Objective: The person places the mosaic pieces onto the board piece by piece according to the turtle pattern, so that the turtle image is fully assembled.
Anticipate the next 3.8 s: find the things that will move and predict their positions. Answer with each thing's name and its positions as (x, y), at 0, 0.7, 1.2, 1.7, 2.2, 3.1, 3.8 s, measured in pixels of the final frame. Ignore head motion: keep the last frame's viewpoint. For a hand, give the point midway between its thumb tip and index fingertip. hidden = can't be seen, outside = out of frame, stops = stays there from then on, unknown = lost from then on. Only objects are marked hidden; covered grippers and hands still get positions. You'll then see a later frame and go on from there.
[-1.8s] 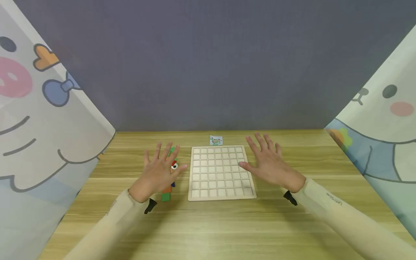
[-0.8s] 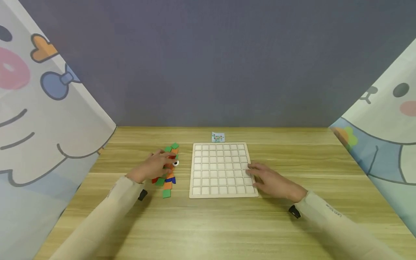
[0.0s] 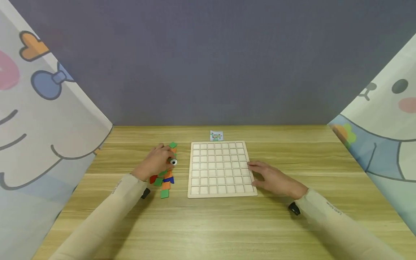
white eye tile: (174, 162) (174, 162) (174, 161) (186, 155) (195, 151) stops
left hand: (172, 167) (169, 168) (172, 168) (185, 160) (194, 153) (197, 154) (197, 155)

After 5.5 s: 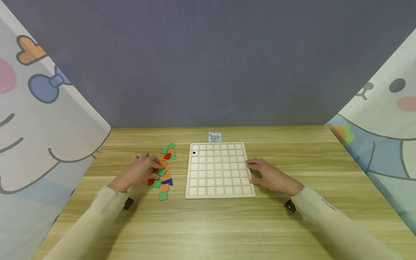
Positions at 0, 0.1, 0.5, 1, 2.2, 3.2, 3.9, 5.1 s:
green square tile: (161, 172) (162, 172) (163, 172) (185, 163) (196, 160) stops
left hand: (158, 178) (159, 179) (162, 178) (183, 167) (193, 165) (190, 163) (180, 162) (168, 161)

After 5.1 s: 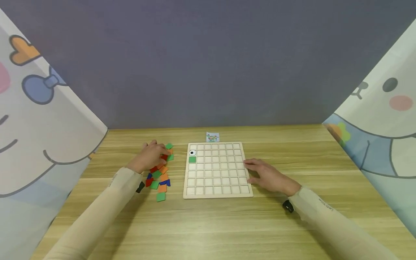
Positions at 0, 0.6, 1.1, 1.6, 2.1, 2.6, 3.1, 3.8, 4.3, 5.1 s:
red quarter-circle tile: (164, 157) (172, 153) (199, 152) stops
green square tile: (157, 175) (157, 175) (157, 175) (157, 175) (157, 175) (157, 175) (157, 175) (157, 175) (157, 175) (167, 165)
left hand: (166, 162) (172, 156) (198, 157) (202, 156) (199, 155) (192, 156) (162, 173) (152, 178) (153, 180) (166, 170)

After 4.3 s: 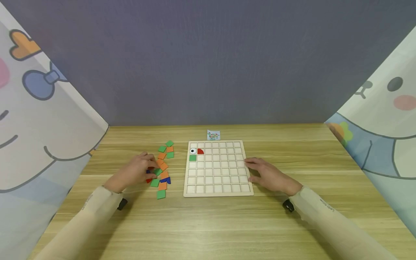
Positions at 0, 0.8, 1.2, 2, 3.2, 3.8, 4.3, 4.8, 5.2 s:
green square tile: (158, 172) (168, 162) (192, 156) (202, 159) stops
green square tile: (155, 183) (155, 183) (155, 183) (155, 183) (155, 183) (155, 183) (154, 184) (155, 185) (163, 175)
left hand: (154, 177) (167, 167) (190, 162) (199, 164) (171, 165) (162, 174) (150, 191) (150, 192) (159, 182)

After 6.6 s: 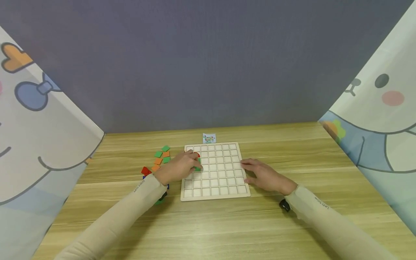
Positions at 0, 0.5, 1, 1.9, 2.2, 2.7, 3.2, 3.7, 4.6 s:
red quarter-circle tile: (145, 187) (145, 187) (145, 187) (145, 185) (149, 183) (140, 193) (141, 192) (178, 177) (197, 175)
left hand: (196, 173) (192, 170) (170, 171) (141, 191) (145, 190) (142, 192) (141, 198) (176, 184) (196, 180)

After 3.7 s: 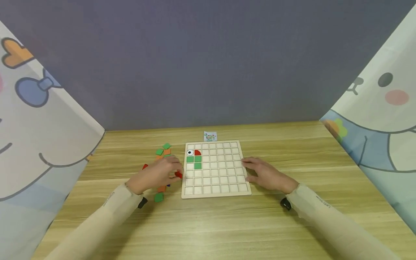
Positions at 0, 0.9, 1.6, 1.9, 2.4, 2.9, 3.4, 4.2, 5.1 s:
red quarter-circle tile: (179, 175) (198, 173) stops
red quarter-circle tile: (146, 166) (146, 166) (146, 166) (146, 166) (146, 166) (147, 169) (150, 163) (202, 158) (209, 158)
left hand: (177, 182) (197, 178) (197, 178) (185, 174) (149, 170) (143, 173) (149, 169) (199, 165) (208, 163)

